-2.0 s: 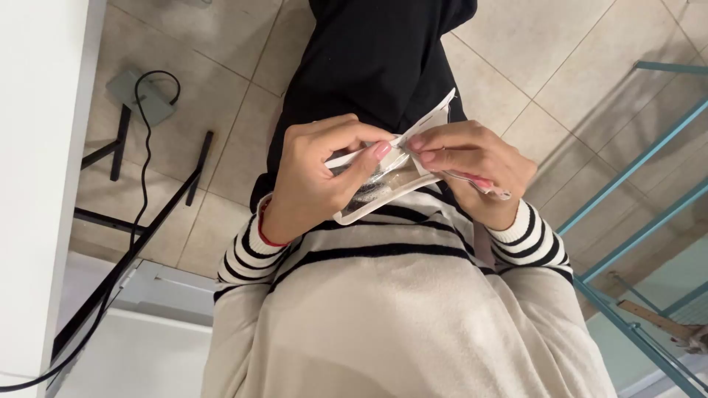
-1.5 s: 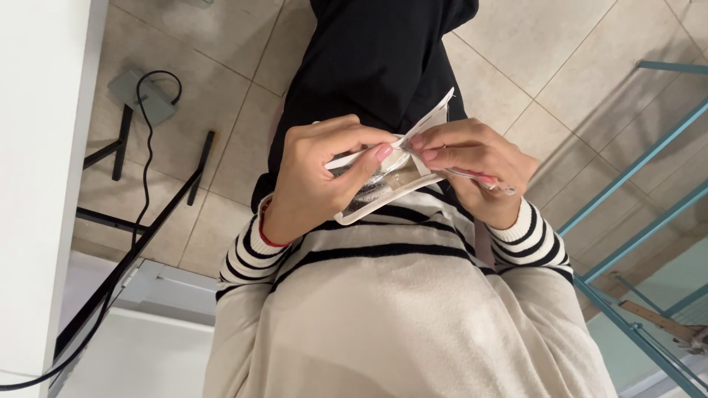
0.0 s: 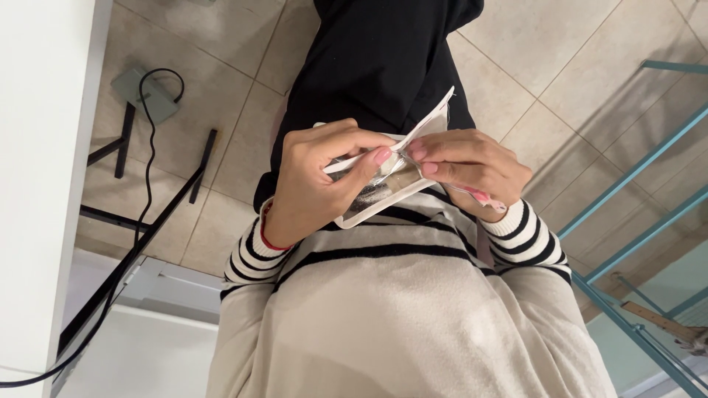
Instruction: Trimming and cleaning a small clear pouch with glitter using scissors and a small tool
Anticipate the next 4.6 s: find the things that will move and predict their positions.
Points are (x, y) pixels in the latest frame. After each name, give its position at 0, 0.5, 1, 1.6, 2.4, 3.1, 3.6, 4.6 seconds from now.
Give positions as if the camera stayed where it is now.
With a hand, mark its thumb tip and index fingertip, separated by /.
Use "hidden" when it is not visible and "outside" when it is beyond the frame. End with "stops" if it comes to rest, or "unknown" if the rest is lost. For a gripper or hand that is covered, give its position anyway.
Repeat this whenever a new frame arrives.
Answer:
clear glitter pouch with white trim: (393, 172) (392, 173) (391, 173) (389, 173) (389, 174) (385, 170) (364, 194) (375, 184)
metal tweezers with pink pattern: (456, 185) (455, 185) (454, 185) (457, 183) (456, 184) (505, 159) (436, 192) (432, 182)
left hand: (388, 146)/(394, 149) (388, 149)/(393, 149) (387, 147)/(392, 149) (389, 147)/(393, 150) (386, 151)/(391, 154) (367, 148)/(375, 149) (371, 177)/(371, 160) (376, 156)/(397, 140)
right hand: (428, 173)/(427, 168) (424, 169)/(427, 169) (439, 176)/(427, 166) (429, 168)/(426, 165) (426, 170)/(424, 167) (482, 149)/(482, 148) (425, 198)/(403, 186) (409, 164)/(408, 164)

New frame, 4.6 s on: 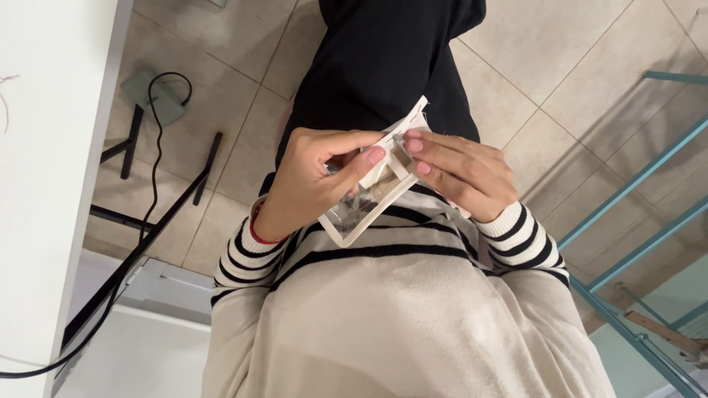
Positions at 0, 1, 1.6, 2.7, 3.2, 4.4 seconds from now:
metal tweezers with pink pattern: (434, 179) (436, 177) (434, 178) (437, 181) (437, 181) (474, 134)
left hand: (379, 153)/(400, 139) (379, 152)/(397, 141) (376, 153)/(394, 144) (381, 156)/(396, 145) (381, 155)/(397, 147) (392, 153)/(388, 154)
right hand: (412, 161)/(410, 161) (417, 163)/(414, 163) (418, 165)/(413, 161) (429, 175)/(420, 165) (417, 163)/(419, 162) (459, 131)/(454, 125)

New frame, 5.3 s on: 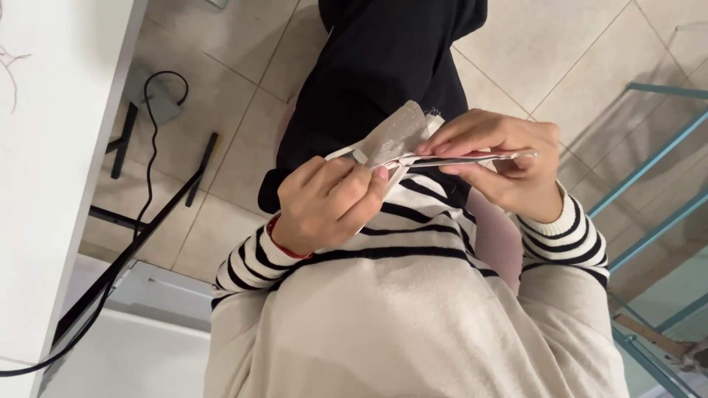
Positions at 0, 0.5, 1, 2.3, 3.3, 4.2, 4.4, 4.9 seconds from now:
clear glitter pouch with white trim: (383, 150) (384, 152) (383, 154) (386, 156) (388, 155) (388, 154) (389, 156) (402, 158)
metal tweezers with pink pattern: (470, 158) (460, 164) (466, 168) (464, 172) (463, 171) (463, 160) (482, 152) (482, 115)
left hand: (380, 168)/(382, 175) (381, 173)/(376, 190) (383, 174)/(372, 195) (386, 179)/(374, 193) (392, 178)/(373, 201) (394, 177)/(372, 202) (392, 180)/(373, 201) (398, 185)/(375, 201)
right hand: (438, 169)/(440, 150) (427, 168)/(428, 163) (434, 175)/(437, 162) (434, 176)/(434, 164) (436, 172)/(432, 166) (432, 168)/(432, 158) (450, 151)/(453, 144) (428, 134)/(403, 122)

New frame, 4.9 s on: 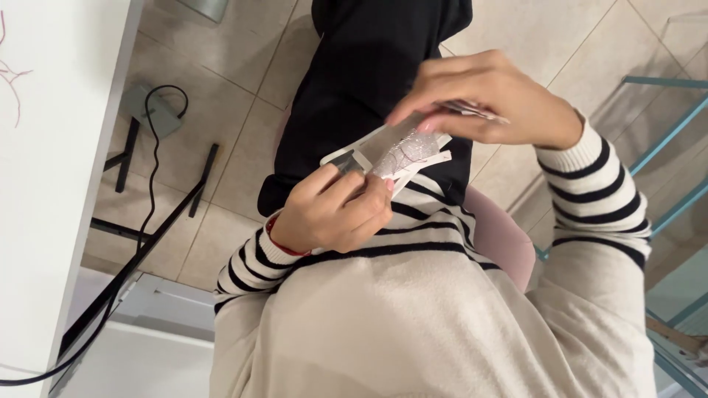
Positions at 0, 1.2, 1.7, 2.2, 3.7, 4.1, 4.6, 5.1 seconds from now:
clear glitter pouch with white trim: (392, 155) (373, 154) (368, 171) (351, 146) (373, 150) (375, 150) stops
metal tweezers with pink pattern: (467, 109) (459, 91) (413, 59) (364, 25) (431, 142) (434, 143) (434, 145) (435, 149)
left hand: (389, 181)/(368, 199) (364, 175)/(355, 189) (363, 169)/(358, 157) (322, 129)/(337, 110) (373, 126)/(356, 114) (375, 125)/(355, 116) (375, 126)/(355, 120) (378, 128)/(354, 124)
right hand: (415, 131)/(391, 121) (415, 59)/(411, 60) unknown

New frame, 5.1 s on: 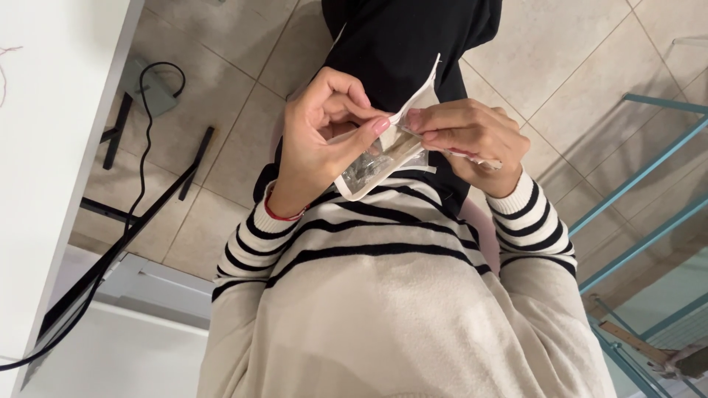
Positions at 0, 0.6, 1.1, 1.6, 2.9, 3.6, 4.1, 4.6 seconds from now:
clear glitter pouch with white trim: (387, 149) (394, 140) (374, 164) (376, 154) (385, 154) (387, 140) (364, 151) (347, 147)
metal tweezers with pink pattern: (448, 148) (547, 158) hidden hidden (455, 157) (535, 194) hidden hidden
left hand: (390, 121)/(365, 114) (386, 114)/(363, 107) (375, 134)/(384, 108) (367, 139)/(383, 119) (374, 140)/(397, 127) (365, 124)/(385, 108) (343, 134)/(366, 113) (314, 140)/(330, 117)
right hand: (433, 139)/(427, 139) (533, 168)/(503, 155) unknown

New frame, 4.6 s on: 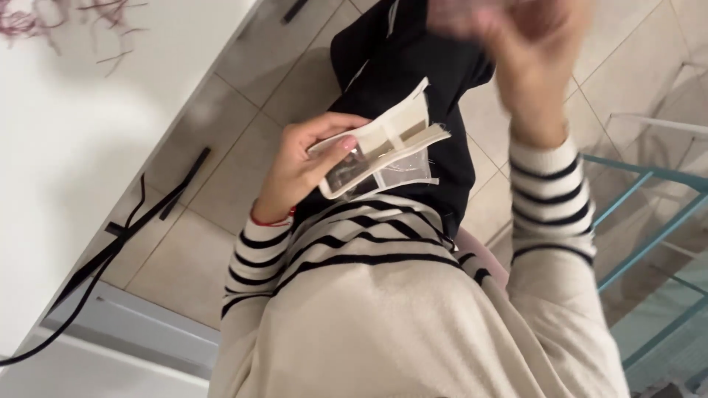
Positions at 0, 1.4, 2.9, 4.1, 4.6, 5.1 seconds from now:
clear glitter pouch with white trim: (382, 150) (420, 153) (416, 152) (405, 155) (403, 160) (371, 143)
metal tweezers with pink pattern: hidden (496, 143) (486, 154) (461, 109) hidden hidden
left hand: (355, 142)/(369, 124) (440, 116)/(440, 122) (437, 112)/(435, 119) (424, 115)/(428, 111) (413, 121)/(422, 121) (370, 94)/(379, 95)

